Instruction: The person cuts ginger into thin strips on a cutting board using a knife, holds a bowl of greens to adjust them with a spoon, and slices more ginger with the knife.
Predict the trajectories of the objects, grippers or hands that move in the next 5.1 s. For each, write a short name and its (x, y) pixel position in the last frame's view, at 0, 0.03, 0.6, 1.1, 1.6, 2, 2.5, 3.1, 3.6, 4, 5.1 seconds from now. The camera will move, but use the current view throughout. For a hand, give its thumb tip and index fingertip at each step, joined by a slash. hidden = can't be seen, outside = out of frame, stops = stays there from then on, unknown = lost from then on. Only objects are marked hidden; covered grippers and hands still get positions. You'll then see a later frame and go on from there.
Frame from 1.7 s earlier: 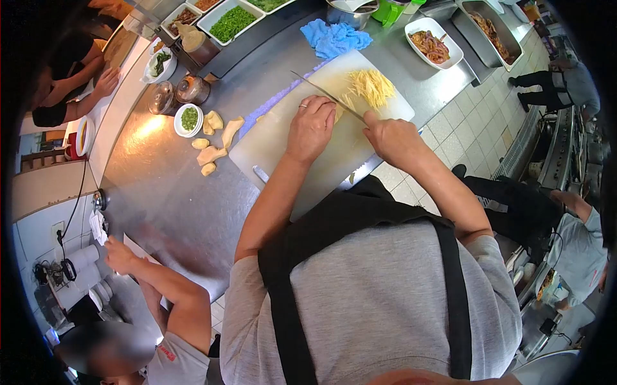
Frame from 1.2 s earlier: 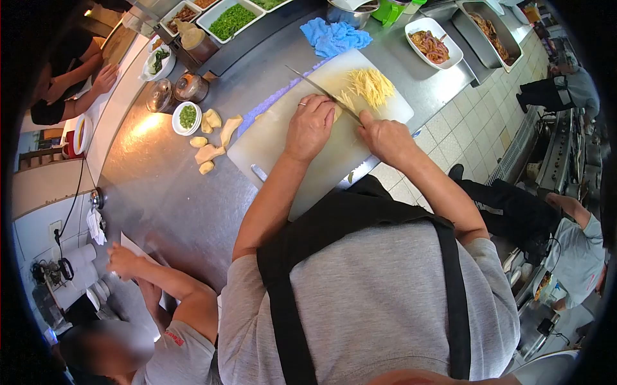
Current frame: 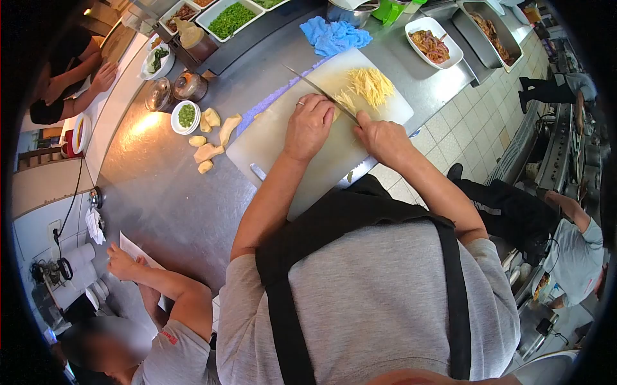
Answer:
large kitchen knife: (330, 96) (327, 95) (332, 100) (327, 98) (328, 100) (326, 98) (330, 103) (330, 103) (325, 99) (325, 99) (376, 86)
stack of ginger slices: (335, 113) (335, 113) (332, 115) (332, 116) (331, 115) (331, 115) (332, 116) (331, 115) (331, 115) (331, 116) (315, 121)
left hand: (331, 110)/(331, 106) (331, 110)/(331, 106) (326, 114)/(330, 106) (327, 114)/(329, 107) (327, 113)/(329, 108) (326, 114)/(328, 109) (327, 114)/(327, 110) (326, 114)/(326, 111) (326, 113)/(327, 110) (326, 114)/(325, 111) (271, 95)/(293, 96)
right hand: (358, 131)/(368, 124) (357, 130)/(368, 123) (363, 134)/(371, 129) (358, 133)/(367, 126) (360, 135)/(368, 128) (357, 134)/(366, 125) (362, 136)/(370, 131) (361, 135)/(369, 130) (357, 134)/(364, 127) (356, 134)/(365, 128) (390, 109)/(390, 117)

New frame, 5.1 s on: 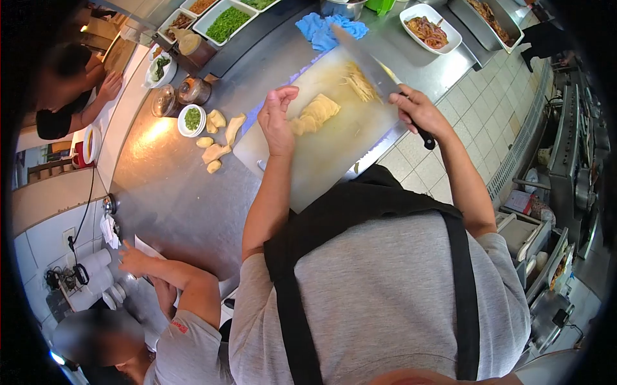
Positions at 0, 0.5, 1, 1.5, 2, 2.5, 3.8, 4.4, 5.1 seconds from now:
large kitchen knife: (374, 75) (342, 98) (340, 100) (334, 98) (327, 95) (331, 97) (322, 96) stops
stack of ginger slices: (315, 114) (313, 115) (317, 114) (330, 108) stops
left hand: (270, 92)/(292, 91) (301, 135)/(291, 118) (308, 138)/(301, 122) (323, 111)/(326, 101) (322, 111)/(324, 101) stops
right hand: (390, 97)/(391, 105) (370, 127)/(380, 122) (366, 128)/(374, 122) (364, 127)/(370, 119) (361, 124)/(367, 120) (362, 124)/(370, 117) (356, 126)/(364, 119) stops

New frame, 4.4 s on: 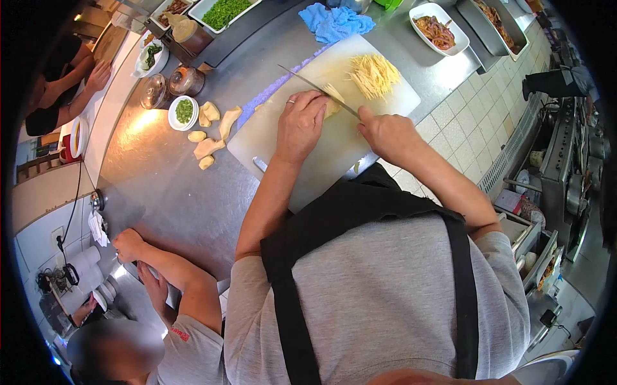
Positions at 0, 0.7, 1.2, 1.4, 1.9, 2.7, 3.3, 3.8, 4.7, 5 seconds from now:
large kitchen knife: (328, 94) (328, 95) (324, 92) (328, 97) (349, 81) stops
right hand: (363, 128)/(371, 121) (363, 128)/(371, 121) (358, 125)/(367, 118) (363, 128)/(371, 120) (374, 111)/(374, 102) (381, 115)/(386, 109) stops

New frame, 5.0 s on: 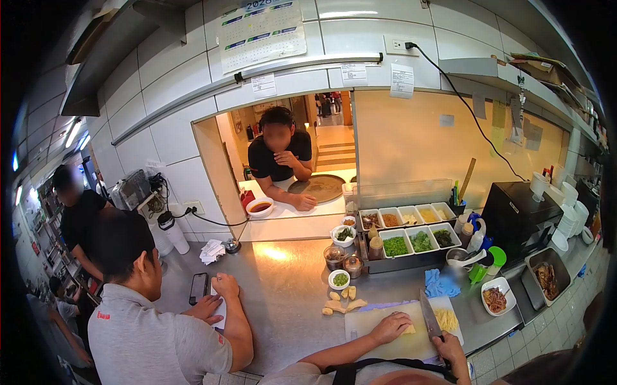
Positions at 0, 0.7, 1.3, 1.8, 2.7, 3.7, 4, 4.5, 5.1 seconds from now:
large kitchen knife: (430, 318) (430, 317) (430, 317) (430, 317) (420, 323) (416, 320) stops
right hand: (434, 339)/(440, 340) (434, 339)/(441, 339) (434, 340)/(439, 340) (434, 339)/(440, 340) (426, 347)/(433, 344) (423, 341)/(430, 339) (421, 339)/(428, 339) stops

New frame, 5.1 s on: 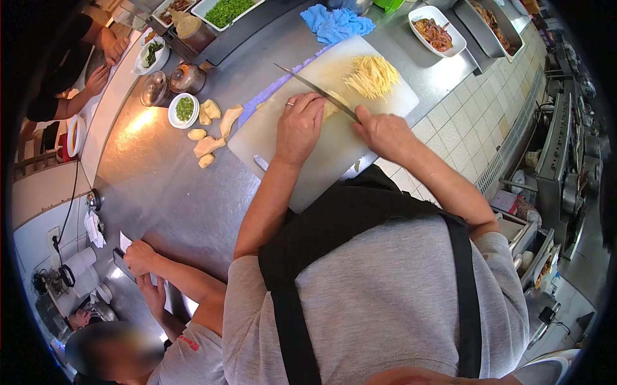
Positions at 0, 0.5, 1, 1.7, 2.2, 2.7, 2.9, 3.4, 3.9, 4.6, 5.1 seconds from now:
right hand: (359, 128)/(368, 122) (362, 128)/(370, 121) (361, 132)/(370, 125) (363, 132)/(372, 124) (354, 131)/(364, 124) (355, 125)/(365, 119) (358, 134)/(368, 128) (352, 127)/(362, 122) (358, 128)/(366, 121) (353, 130)/(363, 123) (360, 121)/(363, 110)

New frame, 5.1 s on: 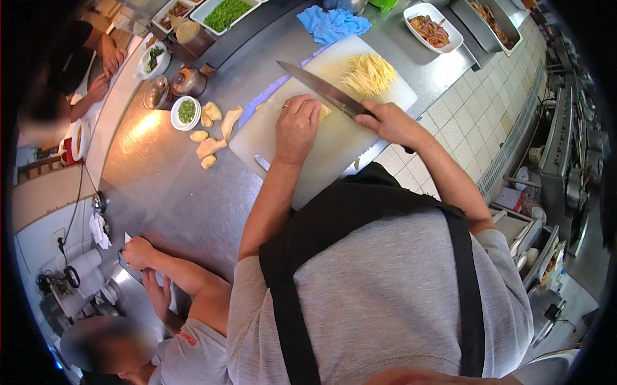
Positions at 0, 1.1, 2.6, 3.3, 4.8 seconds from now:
large kitchen knife: (331, 93) (321, 101) (313, 98) stops
right hand: (358, 118)/(360, 108) (353, 131)/(362, 123) (348, 130)/(356, 125) (346, 132)/(355, 126) (343, 132)/(353, 125)

